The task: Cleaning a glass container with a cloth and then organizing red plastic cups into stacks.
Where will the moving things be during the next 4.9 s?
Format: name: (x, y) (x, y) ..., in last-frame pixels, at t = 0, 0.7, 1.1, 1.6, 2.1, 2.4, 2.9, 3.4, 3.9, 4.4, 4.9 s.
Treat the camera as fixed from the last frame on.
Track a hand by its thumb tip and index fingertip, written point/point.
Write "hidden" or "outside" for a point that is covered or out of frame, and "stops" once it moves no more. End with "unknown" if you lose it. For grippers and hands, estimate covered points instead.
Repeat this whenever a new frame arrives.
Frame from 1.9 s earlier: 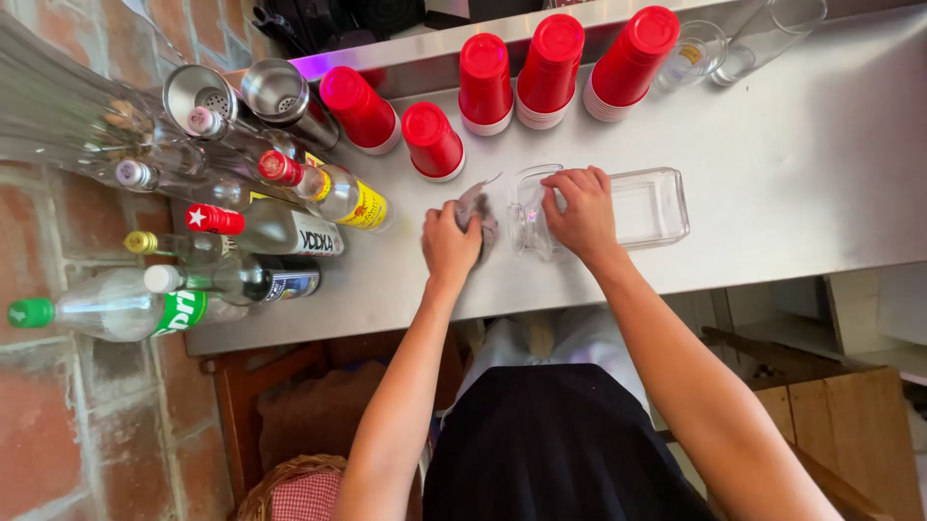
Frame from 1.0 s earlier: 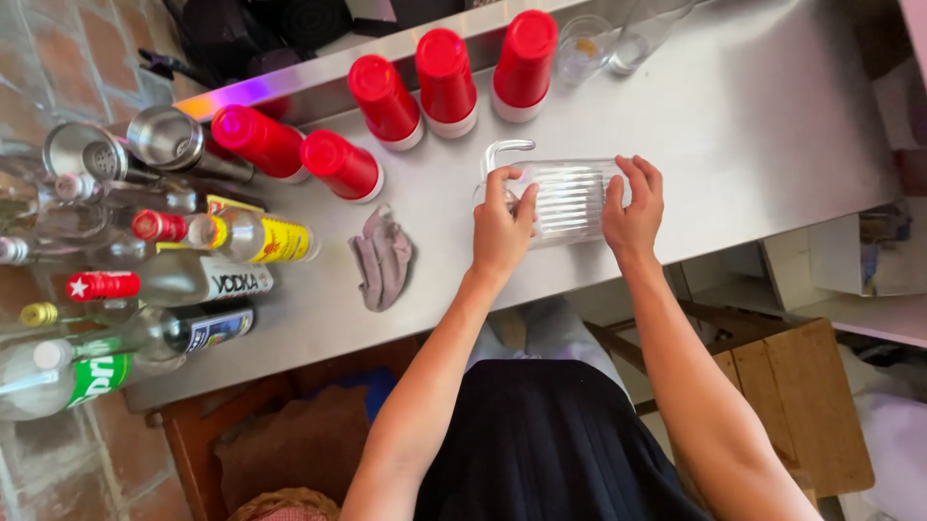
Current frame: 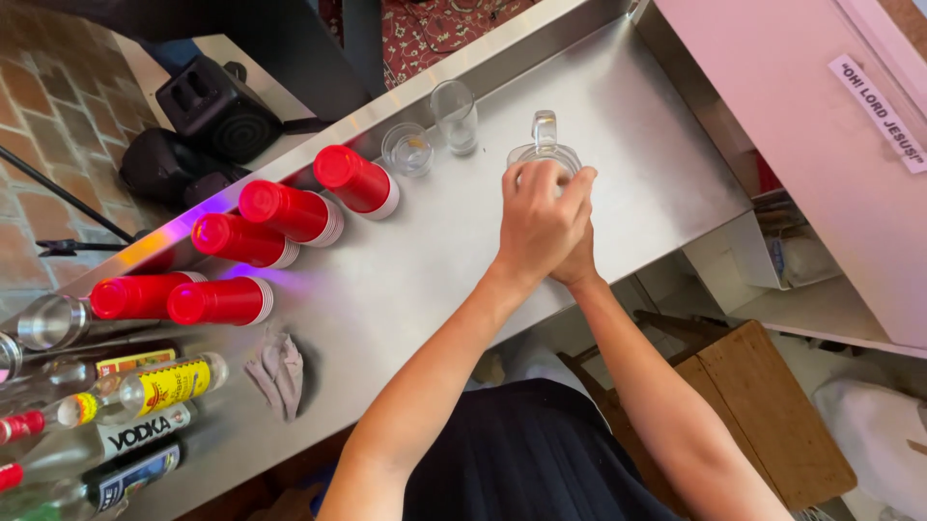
clear ribbed pitcher: (545, 177) (569, 162) (590, 136) (601, 118) (656, 75) stops
grey-mauve cloth: (278, 375) (278, 375) (278, 375) (278, 375) (278, 375) (278, 375) (296, 341) (310, 345) (427, 206) (511, 127) (500, 106)
tall clear drinking glass: (455, 117) (455, 117) (455, 117) (455, 117) (455, 117) (455, 117) (455, 117) (455, 117) (455, 117) (455, 117) (473, 97)
left hand: (585, 192)/(591, 173) (622, 172)/(554, 110) (665, 107)/(587, 57) (652, 100)/(580, 59) (467, 218)/(457, 196) (356, 295)/(340, 277) (285, 353)/(268, 344) (292, 328)/(288, 317) (416, 234)/(411, 224) (476, 119)/(431, 94) (494, 91)/(448, 62)
right hand: (521, 228)/(545, 189) (556, 195)/(619, 154) (588, 140)/(648, 109) (591, 130)/(637, 106) (522, 202)/(527, 188) (412, 249)/(408, 238) (292, 333)/(284, 323) (330, 332)/(317, 299) (454, 212)/(452, 203) (541, 122)/(535, 107) (511, 94)/(500, 77)

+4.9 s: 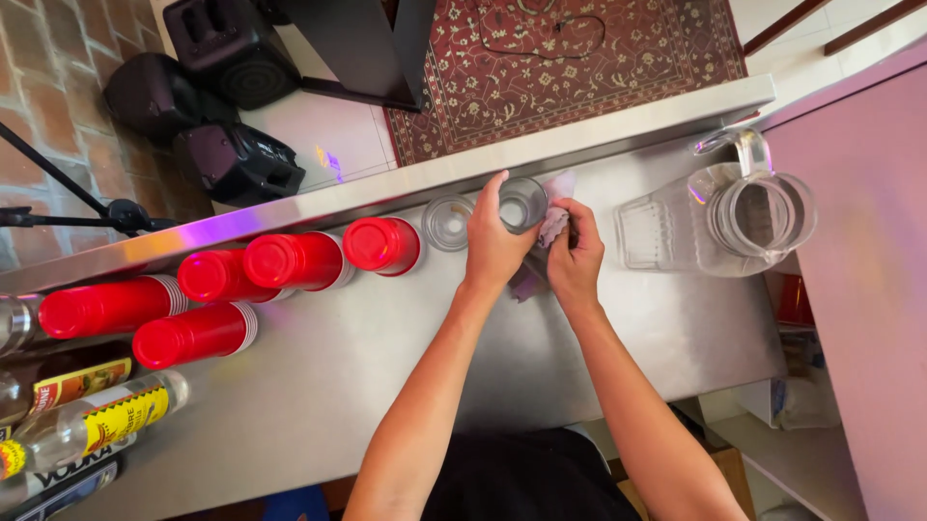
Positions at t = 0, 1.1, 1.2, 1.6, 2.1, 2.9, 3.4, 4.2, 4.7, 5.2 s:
grey-mauve cloth: (547, 232) (394, 395) (363, 408) (290, 442) (271, 429) (296, 403) (252, 465) (211, 466) (257, 444) (269, 451)
tall clear drinking glass: (519, 205) (322, 427) (297, 443) (275, 458) (276, 454) (290, 446) (269, 448) hidden hidden hidden
left hand: (546, 218)/(504, 171) (330, 462)/(295, 409) (303, 480)/(271, 427) (280, 497)/(247, 444) (287, 478)/(255, 442) (292, 481)/(259, 434) (284, 478)/(254, 419) (304, 456)/(295, 421) (304, 429)/(293, 399) (302, 452)/(290, 400)
right hand: (563, 220)/(557, 201) (416, 374)/(409, 360) (387, 391)/(379, 378) (310, 448)/(309, 430) (282, 435)/(281, 416) (327, 419)/(313, 409) (281, 470)/(247, 455) (220, 489)/(223, 478) (256, 496)/(264, 464) (287, 486)/(275, 468)

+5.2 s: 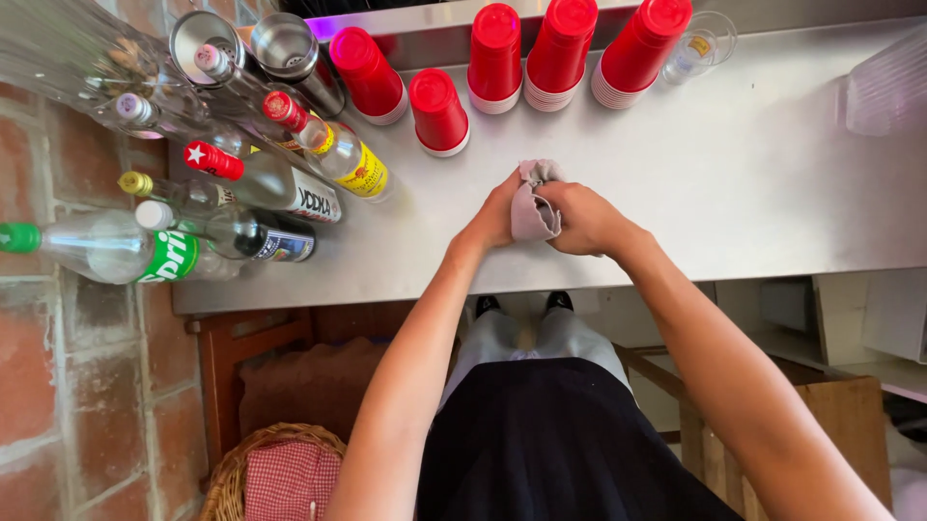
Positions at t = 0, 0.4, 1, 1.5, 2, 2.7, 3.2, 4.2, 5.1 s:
grey-mauve cloth: (535, 203) (557, 209) (547, 199) (475, 175) (490, 202) (480, 195) (562, 205) (738, 212) (785, 188)
tall clear drinking glass: hidden hidden (518, 215) (476, 242) (467, 262) (477, 252) (489, 256) (828, 132) outside
left hand: (552, 217)/(546, 170) (570, 241)/(553, 188) (551, 242)/(528, 183) (508, 230)/(491, 184) (488, 248)/(504, 236) (508, 247)/(502, 203) (493, 239)/(524, 258) (824, 164)/(821, 101) (784, 198)/(809, 184)
right hand: (553, 231)/(542, 214) (555, 239)/(541, 221) (548, 222)/(531, 200) (460, 220)/(481, 186) (508, 176)/(494, 200) (498, 165)/(510, 195) (585, 189)/(564, 192) (769, 184)/(779, 168) (883, 167)/(925, 170)

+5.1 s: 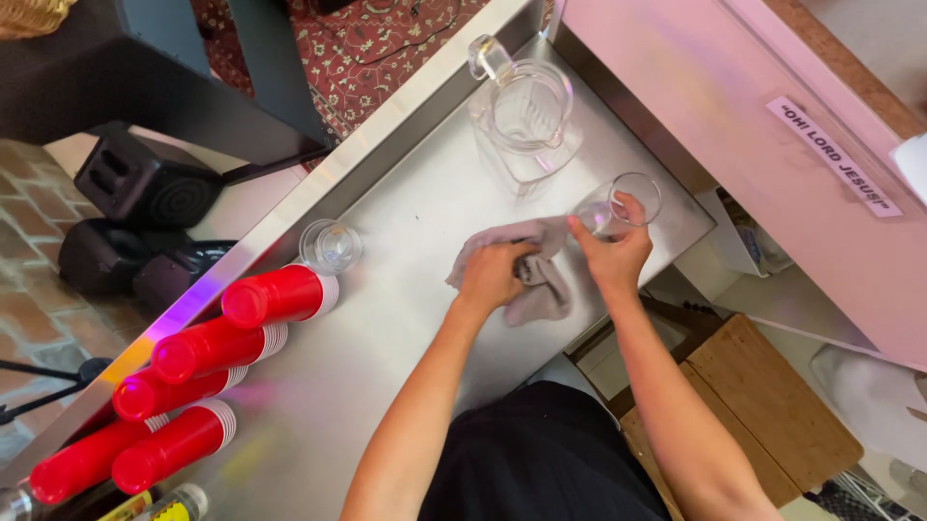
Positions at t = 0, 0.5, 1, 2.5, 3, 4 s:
grey-mauve cloth: (519, 266) (465, 274) (416, 266) (424, 235) (371, 323) (321, 396)
tall clear drinking glass: (618, 205) (604, 181) stops
clear plastic cup stack: (330, 246) (330, 246) (330, 246) (362, 239) (328, 349) (299, 410)
shot glass with yellow emblem: (333, 247) (333, 247) (333, 247) (367, 244) (333, 353) (302, 410)
left hand: (522, 277)/(536, 248) (450, 270)/(451, 252) (426, 260)/(427, 251) (383, 266)/(382, 254) (341, 378)/(339, 367) (301, 428)/(307, 425)
right hand: (571, 220)/(612, 193) (548, 232)/(594, 225) (423, 253)/(414, 239) (442, 191)/(429, 205) (375, 288)/(370, 293) (323, 367)/(326, 369)

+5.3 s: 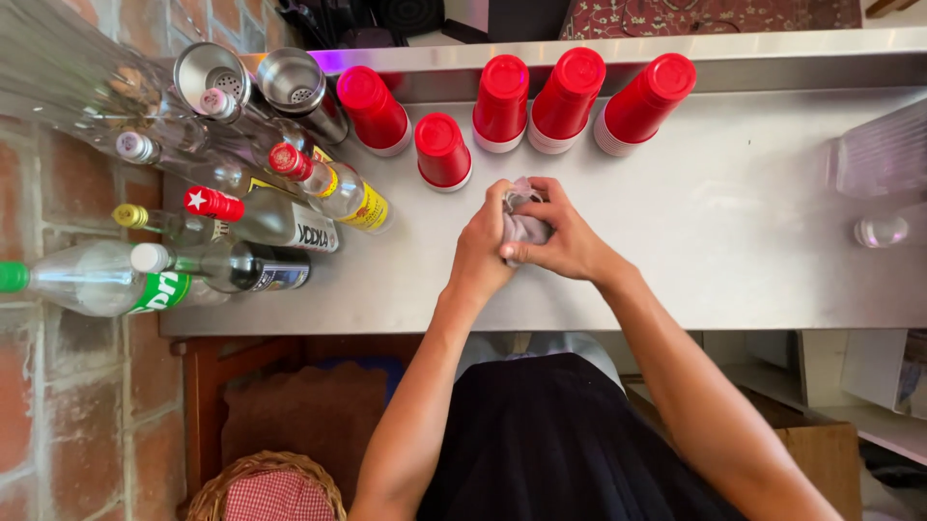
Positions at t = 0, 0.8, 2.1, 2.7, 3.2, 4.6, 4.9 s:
grey-mauve cloth: (524, 220) (535, 205) (697, 197) (897, 205) (887, 227) (655, 187) (623, 177)
clear plastic cup stack: hidden (537, 233) (537, 233) (537, 233) (537, 233) (549, 220) (539, 212)
shot glass with yellow emblem: hidden (485, 220) (616, 191) (820, 184) (836, 201) (845, 209) (845, 209)
left hand: (526, 242)/(508, 185) (505, 229)/(488, 203) (645, 211)/(633, 182) (837, 202)/(839, 164) (839, 218)/(853, 182) (586, 237)/(544, 178) (574, 226)/(521, 181)
right hand: (507, 249)/(510, 213) (540, 180)/(538, 176) (701, 195)/(686, 181) (870, 202)/(905, 199) (865, 225)/(899, 210) (643, 208)/(681, 171) (629, 180)/(646, 159)

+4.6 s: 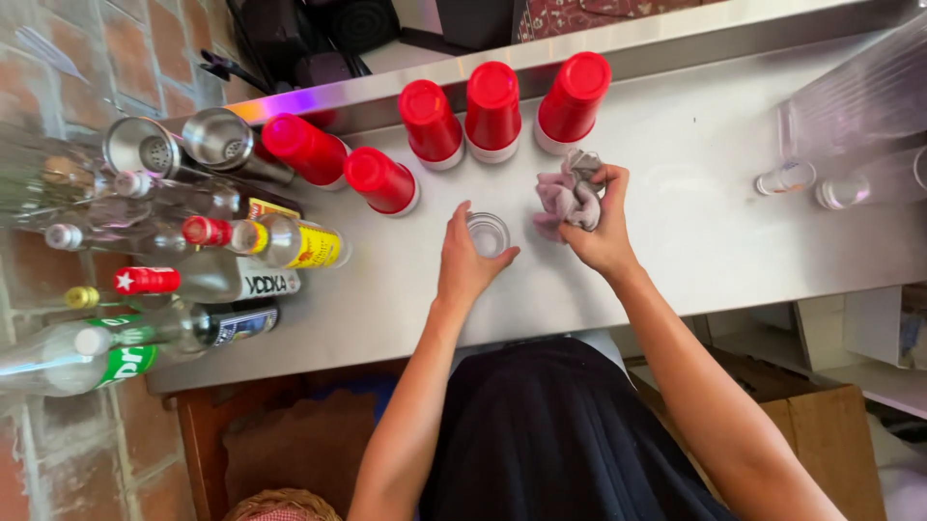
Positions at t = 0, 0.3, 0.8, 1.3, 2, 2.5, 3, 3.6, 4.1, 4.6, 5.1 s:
grey-mauve cloth: (569, 195) (535, 190) (464, 217) (445, 222) (539, 240) (489, 200) (528, 235) (603, 242) (762, 205) (811, 199) (829, 200)
clear plastic cup stack: (485, 236) (476, 229) (456, 234) (429, 253) (462, 240) (474, 229) (510, 230) (560, 198) (671, 172) (725, 168) (743, 165)
left hand: (515, 251)/(464, 199) (504, 242)/(445, 205) (481, 252)/(441, 210) (442, 266)/(413, 228) (456, 254)/(436, 217) (495, 234)/(448, 203) (526, 243)/(499, 200) (565, 215)/(538, 164) (704, 196)/(691, 130) (761, 189)/(753, 128) (770, 179)/(766, 124)
right hand: (563, 217)/(590, 177) (541, 193)/(555, 170) (482, 235)/(478, 213) (456, 290)/(448, 286) (547, 216)/(518, 209) (520, 218)/(503, 191) (547, 203)/(528, 203) (632, 175)/(599, 180) (820, 161)/(797, 170) (848, 173)/(836, 172) (857, 180)/(847, 180)

